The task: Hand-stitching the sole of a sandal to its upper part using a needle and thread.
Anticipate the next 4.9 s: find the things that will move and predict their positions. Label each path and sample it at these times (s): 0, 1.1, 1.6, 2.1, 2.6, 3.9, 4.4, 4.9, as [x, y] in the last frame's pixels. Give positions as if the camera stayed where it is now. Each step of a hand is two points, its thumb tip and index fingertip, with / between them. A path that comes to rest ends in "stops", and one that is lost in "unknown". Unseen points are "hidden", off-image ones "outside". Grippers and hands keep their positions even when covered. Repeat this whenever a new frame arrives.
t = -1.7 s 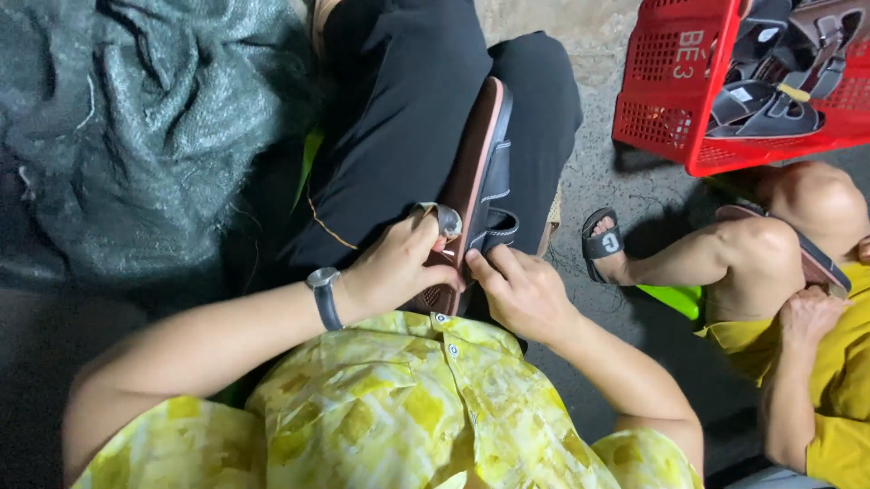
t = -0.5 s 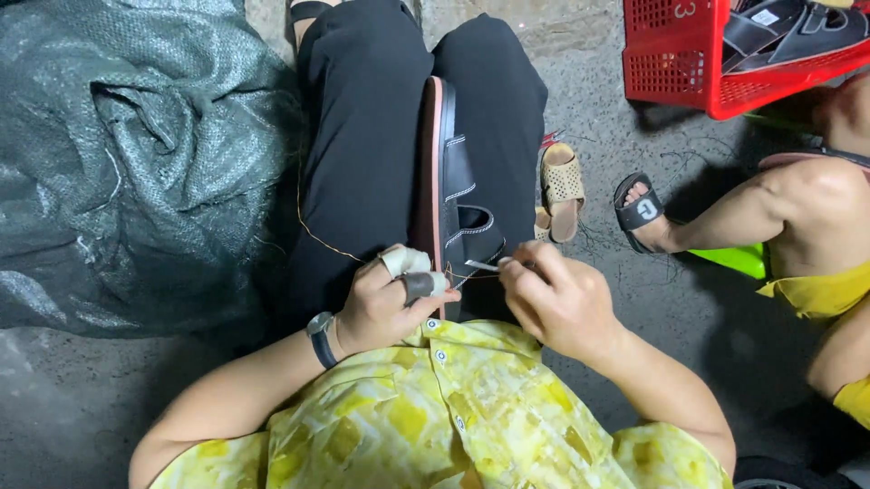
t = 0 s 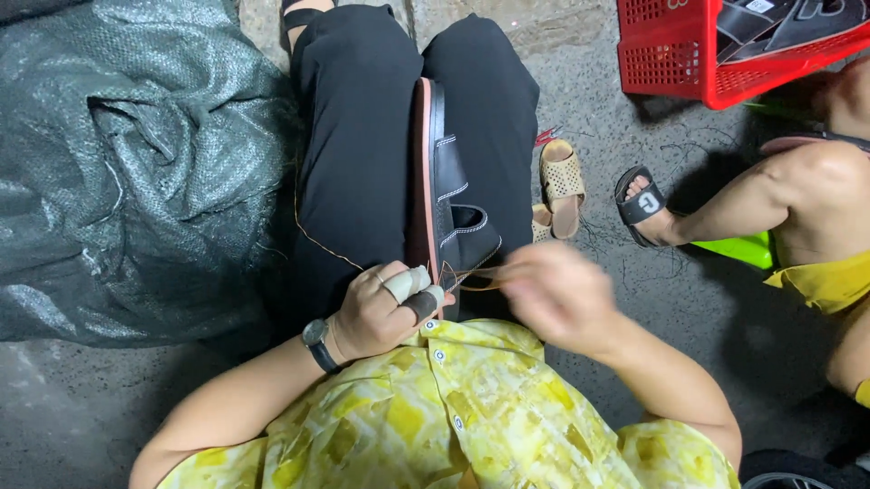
stitching awl: [506, 273] [475, 268] [480, 260] hidden hidden [481, 271] [496, 272] [511, 273]
tan sewing thread: [333, 253] [406, 237] [336, 215] [308, 232] [315, 240] [329, 235] [474, 255] [416, 188]
left hand: [447, 291]/[438, 289] [385, 203]/[362, 138] [444, 277]/[429, 203] [437, 284]/[425, 271] [441, 251]/[426, 243] [449, 281]/[428, 295] [430, 278]/[381, 271] [380, 94]/[396, 151]
right hand: [528, 272]/[532, 280] [498, 280]/[483, 251] [501, 268]/[463, 248] [477, 264]/[472, 239] [483, 262]/[466, 240] [499, 286]/[485, 270] [611, 248]/[618, 197] [496, 282]/[478, 267]

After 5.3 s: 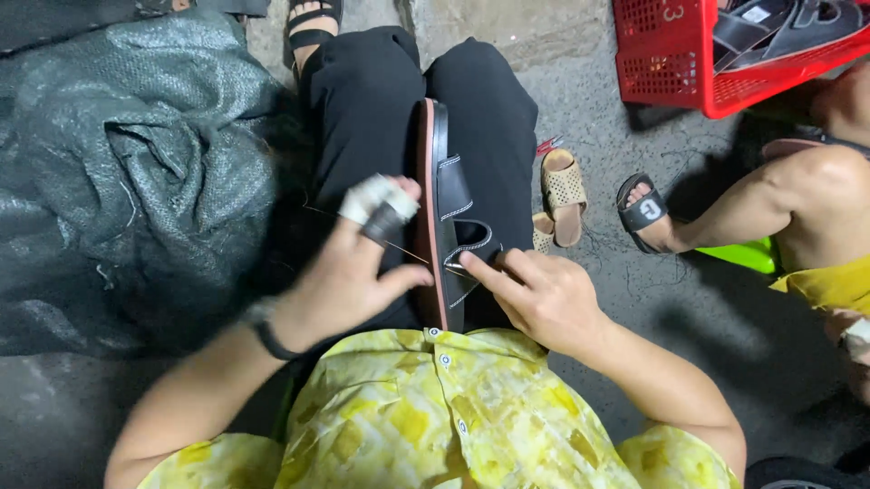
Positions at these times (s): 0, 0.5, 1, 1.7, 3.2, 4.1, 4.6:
black sandal with pink-brown sole: [444, 212] [448, 211] [455, 208] [449, 206] [440, 212] [418, 222] [447, 251]
stitching awl: [476, 269] [439, 251] [471, 259] [518, 270] [521, 264] [538, 258] [562, 292]
tan sewing thread: [405, 251] [332, 226] [335, 248] [342, 228] [399, 196] [457, 284] [476, 284]
left hand: [426, 257]/[416, 186] [454, 274]/[439, 193] [440, 255]/[432, 253] [467, 285]/[454, 283] [386, 45]/[426, 86] [433, 303]/[391, 210] [454, 176]/[491, 135]
right hand: [500, 280]/[467, 259] [463, 260]/[455, 244] [477, 274]/[471, 247] [495, 297]/[510, 245] [498, 255]/[486, 258] [535, 269]/[534, 237] [526, 290]/[521, 258]

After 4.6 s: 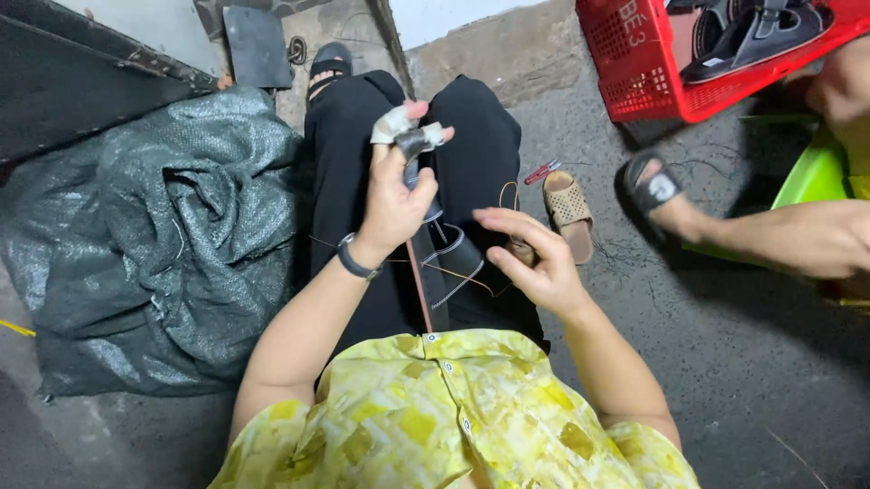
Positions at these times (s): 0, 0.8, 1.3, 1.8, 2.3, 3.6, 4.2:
black sandal with pink-brown sole: [432, 242] [431, 246] [410, 214] [410, 214] [410, 214] [428, 200] [411, 192]
stitching awl: [519, 250] [487, 288] [575, 219] [537, 235] hidden [452, 236] hidden
tan sewing thread: [469, 278] [462, 280] [365, 261] [373, 259] [381, 258] [338, 246] [303, 270]
left hand: [420, 166]/[441, 126] [442, 164]/[454, 133] [345, 257]/[335, 225] unknown
right hand: [488, 253]/[480, 224] [463, 292]/[460, 258] [568, 214]/[571, 198] [544, 234]/[547, 241] [553, 228]/[550, 237] [466, 237]/[460, 227] [454, 242]/[437, 231]

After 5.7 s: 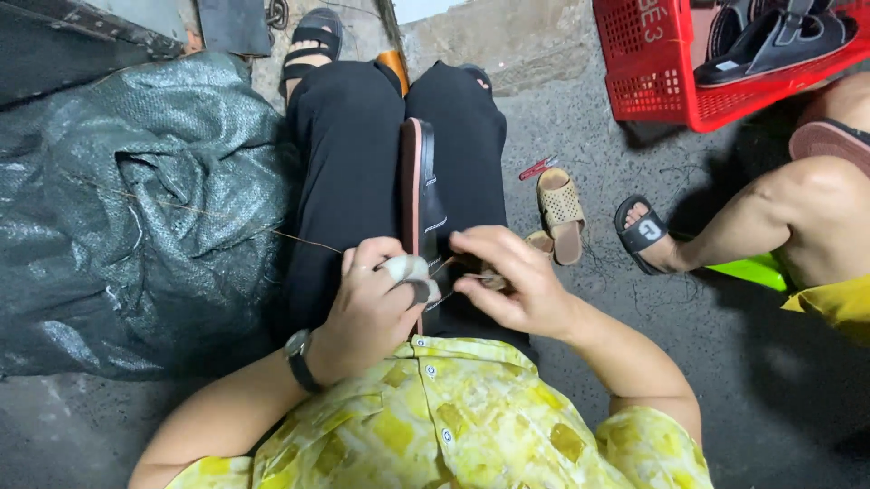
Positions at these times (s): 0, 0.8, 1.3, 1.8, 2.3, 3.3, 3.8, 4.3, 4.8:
black sandal with pink-brown sole: [421, 221] [420, 212] [415, 213] [416, 214] [414, 206] [417, 203] [417, 233] [426, 231] [422, 205]
stitching awl: [489, 278] [476, 284] [445, 247] [446, 241] [446, 247] [454, 235] [463, 250] [473, 266] hidden
tan sewing thread: [299, 239] [450, 261] [361, 233] [322, 221] [305, 249] [313, 247] [463, 240] [431, 249] [375, 186]
left hand: [433, 288]/[425, 295] [373, 229]/[380, 264] [212, 86]/[211, 86] [421, 257]/[410, 208] [399, 279]/[398, 276] [432, 265]/[419, 263] [430, 289]/[413, 285] [399, 254]/[395, 263] [316, 20]/[325, 50]
right hand: [456, 282]/[449, 255] [470, 271]/[453, 262] [455, 249]/[447, 232] [464, 247]/[445, 230] [452, 256]/[448, 239] [470, 240]/[462, 232] [567, 200]/[553, 195] [461, 280]/[450, 243] [452, 247]/[444, 249]

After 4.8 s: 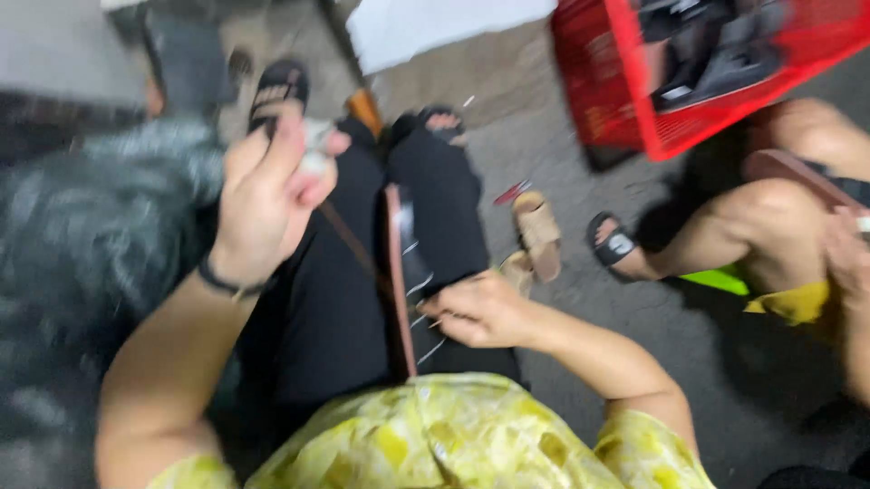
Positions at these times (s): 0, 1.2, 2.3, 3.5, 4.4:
stitching awl: hidden [434, 301] [432, 303] [510, 312] [624, 318]
tan sewing thread: [356, 247] [262, 340] [279, 324] [443, 287] [468, 312]
left hand: [295, 125]/[305, 151] [403, 318]/[391, 314] [402, 359]/[397, 349] [438, 346]/[415, 338] [420, 339]/[380, 297]
right hand: [439, 318]/[431, 319] [445, 309]/[434, 292] [443, 310]/[437, 297] [524, 297]/[515, 285] [696, 324]/[715, 259]

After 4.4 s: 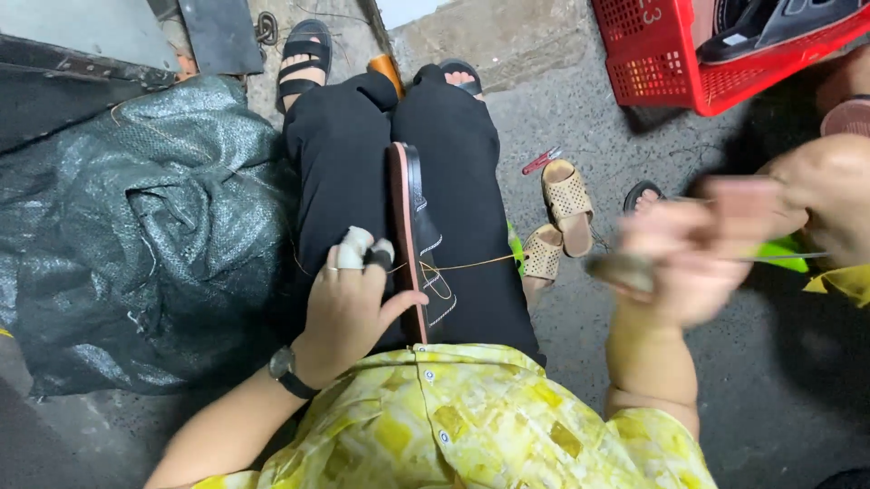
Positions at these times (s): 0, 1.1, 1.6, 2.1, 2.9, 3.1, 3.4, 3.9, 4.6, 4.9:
black sandal with pink-brown sole: [416, 244] [403, 239] [403, 233] [395, 227] [409, 237] [405, 227] [404, 223] [404, 234] [401, 236] [394, 218]
stitching awl: [639, 272] [436, 251] [443, 256] [477, 258] [474, 276] [472, 272] [447, 242] [462, 242] [484, 241] [493, 241]
tan sewing thread: [469, 265] [302, 211] [253, 261] [290, 251] [426, 257] [417, 238] [347, 175] [300, 209] [270, 262] [294, 237]
left hand: [424, 296]/[382, 251] [412, 269]/[391, 213] [382, 288]/[396, 276] [420, 263]/[404, 277] [376, 251]/[396, 279] [345, 152]/[393, 164] [283, 57]/[296, 73] [412, 254]/[396, 203] [398, 249]/[387, 247] [422, 258]/[410, 266]
right hand: [723, 278]/[749, 201] [447, 255]/[436, 236] [442, 264]/[443, 243] [499, 269]/[455, 259] [463, 272]/[451, 257] [460, 261]/[446, 252] [448, 250]/[436, 228] [456, 248]/[425, 229] [449, 253]/[433, 234] [500, 266]/[464, 246]

